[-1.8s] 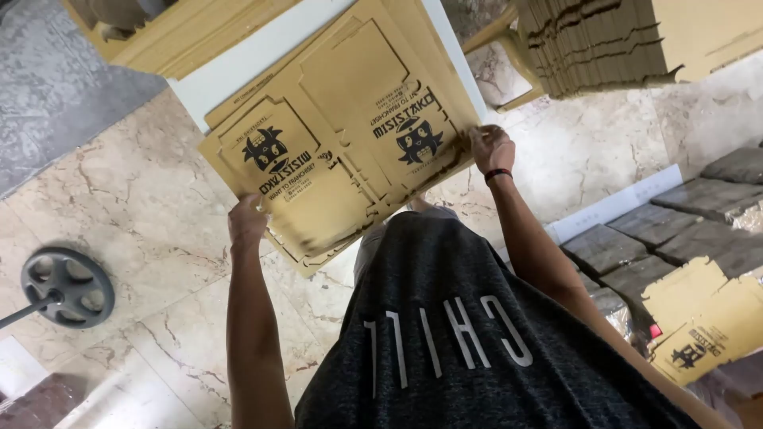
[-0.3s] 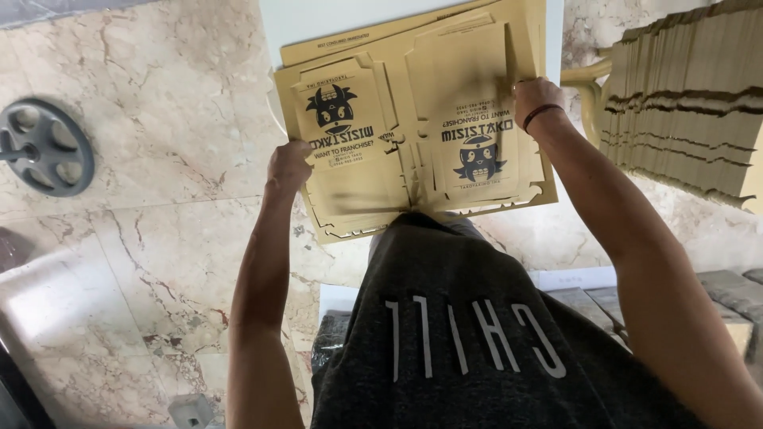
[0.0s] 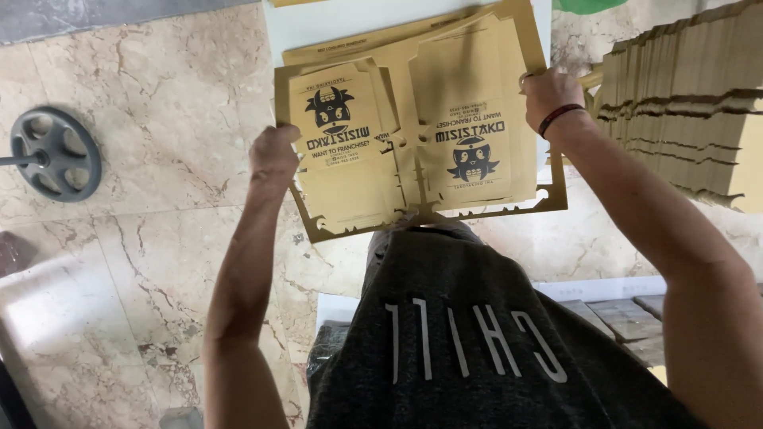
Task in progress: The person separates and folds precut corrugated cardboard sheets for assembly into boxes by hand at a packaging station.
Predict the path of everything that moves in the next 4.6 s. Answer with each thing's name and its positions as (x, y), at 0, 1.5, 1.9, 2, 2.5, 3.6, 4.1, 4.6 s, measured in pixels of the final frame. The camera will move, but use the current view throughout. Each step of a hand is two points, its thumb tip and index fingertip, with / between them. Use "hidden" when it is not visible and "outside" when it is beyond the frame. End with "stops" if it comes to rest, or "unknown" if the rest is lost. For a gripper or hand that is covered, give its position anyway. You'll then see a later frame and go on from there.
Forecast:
cardboard offcut frame with two openings: (411, 123) outside outside outside outside outside outside outside
left hand: (292, 146)/(301, 143) outside outside outside outside (326, 223)/(290, 212) (317, 212)/(283, 199) (321, 216)/(292, 209)
right hand: (545, 102)/(528, 98) outside outside unknown

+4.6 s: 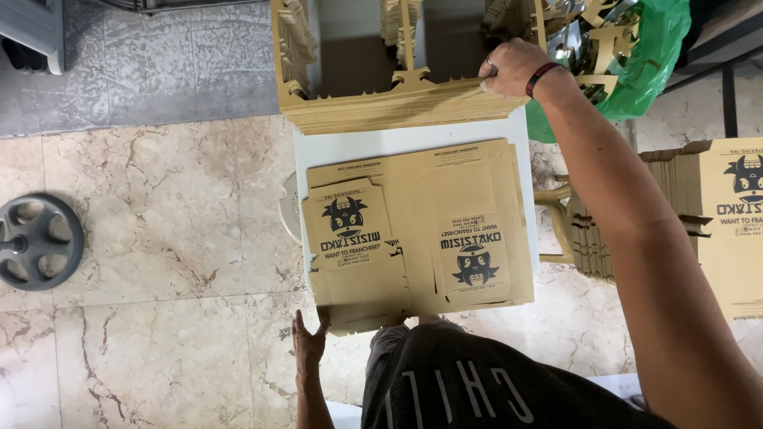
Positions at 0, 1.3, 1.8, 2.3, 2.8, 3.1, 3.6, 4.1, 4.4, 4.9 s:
cardboard offcut frame with two openings: (405, 17) (409, 34) (408, 37) (409, 32) (406, 25) (402, 12) (403, 15) (404, 17) (404, 9) (407, 10)
left hand: (328, 318)/(296, 309) (324, 338)/(297, 332) (326, 347)/(301, 342) (329, 348)/(304, 342) (306, 299)/(284, 288) (299, 187)/(271, 145) (296, 114)/(307, 107) (300, 120)/(310, 88) (296, 121)/(270, 56) (288, 106)/(292, 64)
right hand: (483, 82)/(483, 79) (485, 76)/(488, 75) (491, 74)/(480, 74) (478, 97)/(481, 83) (478, 101)/(475, 82) (518, 84)/(511, 53) (513, 88)/(514, 85) (509, 95)/(516, 72) (536, 96)/(551, 56) (525, 94)/(525, 53)

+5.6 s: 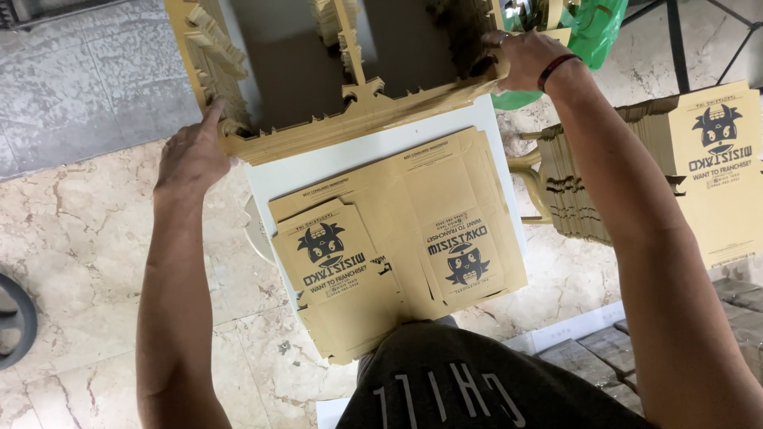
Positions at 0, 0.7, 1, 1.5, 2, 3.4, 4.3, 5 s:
cardboard offcut frame with two openings: (346, 21) (348, 28) (357, 13) (364, 2) outside (374, 4) (358, 8) (352, 12)
left hand: (224, 159)/(218, 96) (234, 170)/(211, 100) (365, 115)/(356, 83) (458, 75)/(470, 87) (494, 82)/(487, 73) (501, 50)/(500, 43) (475, 78)/(486, 66) (459, 82)/(464, 93)
right hand: (496, 94)/(488, 34) (503, 89)/(501, 38) (533, 65)/(534, 55) (510, 70)/(516, 59) (512, 71)/(518, 60) (493, 67)/(508, 47) (501, 67)/(509, 59) (519, 67)/(518, 45)

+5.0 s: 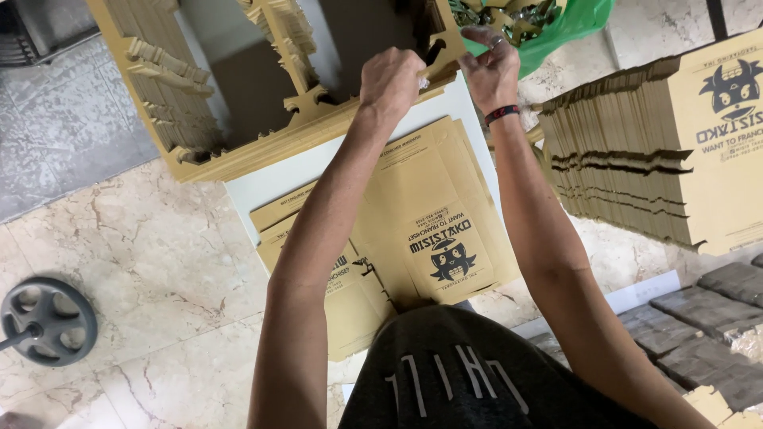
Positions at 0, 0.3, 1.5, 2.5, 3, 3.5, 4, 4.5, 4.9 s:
cardboard offcut frame with two openings: (278, 26) (278, 25) (283, 46) (291, 45) (285, 95) stops
bunch of printed cardboard box blanks: (336, 282) (336, 282) hidden hidden hidden (321, 291) (338, 290) (663, 191) (747, 140)
left hand: (409, 79)/(413, 91) (420, 83)/(416, 64) (222, 179)/(213, 164) (198, 178)/(190, 153) (233, 272)/(184, 246) (310, 327)/(277, 321) (309, 324)/(303, 309) (611, 235)/(589, 195) (698, 186)/(638, 158)
right hand: (469, 57)/(462, 33) (464, 45)/(461, 36) (419, 82)/(417, 64) (427, 83)/(414, 55) (472, 89)/(471, 75) (386, 311)/(379, 290) (374, 269)/(388, 247) (745, 173)/outside outside

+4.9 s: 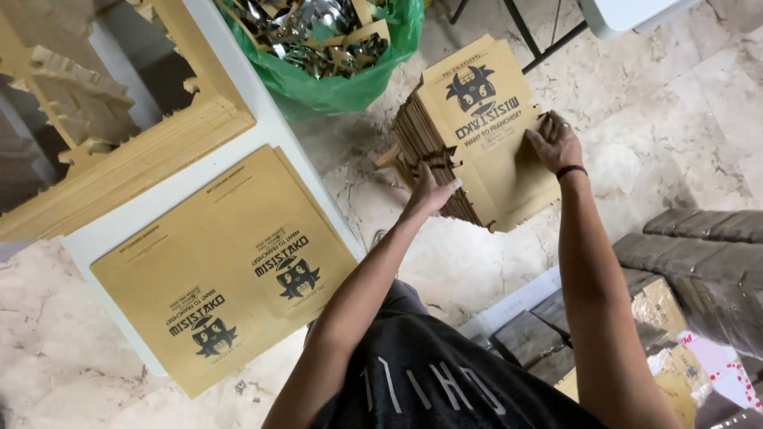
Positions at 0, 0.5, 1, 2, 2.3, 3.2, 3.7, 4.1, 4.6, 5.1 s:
bunch of printed cardboard box blanks: (491, 133) (485, 125) (469, 158) stops
precut cardboard sheet with two logos: (229, 268) (229, 268) (230, 273) (221, 267) (221, 271) (203, 267) (201, 268) (206, 270) (205, 270) (205, 291)
left hand: (459, 178)/(421, 162) (469, 176)/(432, 153) (203, 315)/(168, 328) (220, 210)/(200, 177) (112, 256)/(103, 256) (116, 340)/(93, 334) (143, 339)/(126, 333) (156, 338)/(142, 331) (138, 343)/(117, 339) (143, 404)/(139, 395)
right hand: (523, 132)/(549, 113) (534, 116)/(540, 119) (336, 266)/(339, 248) (351, 271)/(361, 272) (335, 269)/(347, 266) (318, 275)/(335, 267) (314, 271)/(331, 254) (312, 290)/(321, 274) (294, 300)/(307, 301) (286, 318)/(303, 313)

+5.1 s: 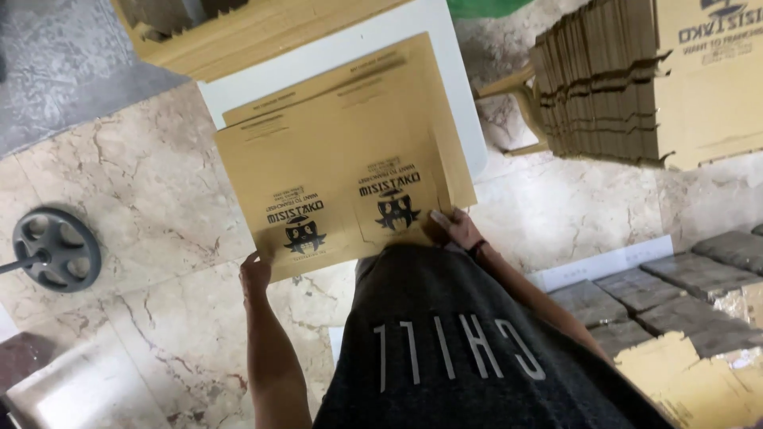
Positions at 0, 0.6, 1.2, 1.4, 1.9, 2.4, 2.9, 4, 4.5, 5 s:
precut cardboard sheet with two logos: (336, 169) (327, 163) (328, 163) (330, 161) (331, 157) (327, 154) (331, 152) (326, 163) stops
left hand: (266, 258)/(260, 250) (268, 254)/(258, 233) (393, 219)/(387, 174) (402, 209)/(424, 171) (402, 200)/(422, 169) (403, 209)/(420, 175) (393, 165)/(414, 123) (416, 149)/(389, 104) (421, 161)/(392, 113) (405, 159)/(389, 112)
right hand: (423, 210)/(431, 213) (427, 218)/(429, 223) (424, 219)/(428, 227) (420, 219)/(424, 226) (421, 207)/(424, 221) (440, 181)/(441, 190) (418, 149)/(419, 178) (416, 149)/(429, 160) (429, 142)/(420, 156) (425, 127)/(430, 146)

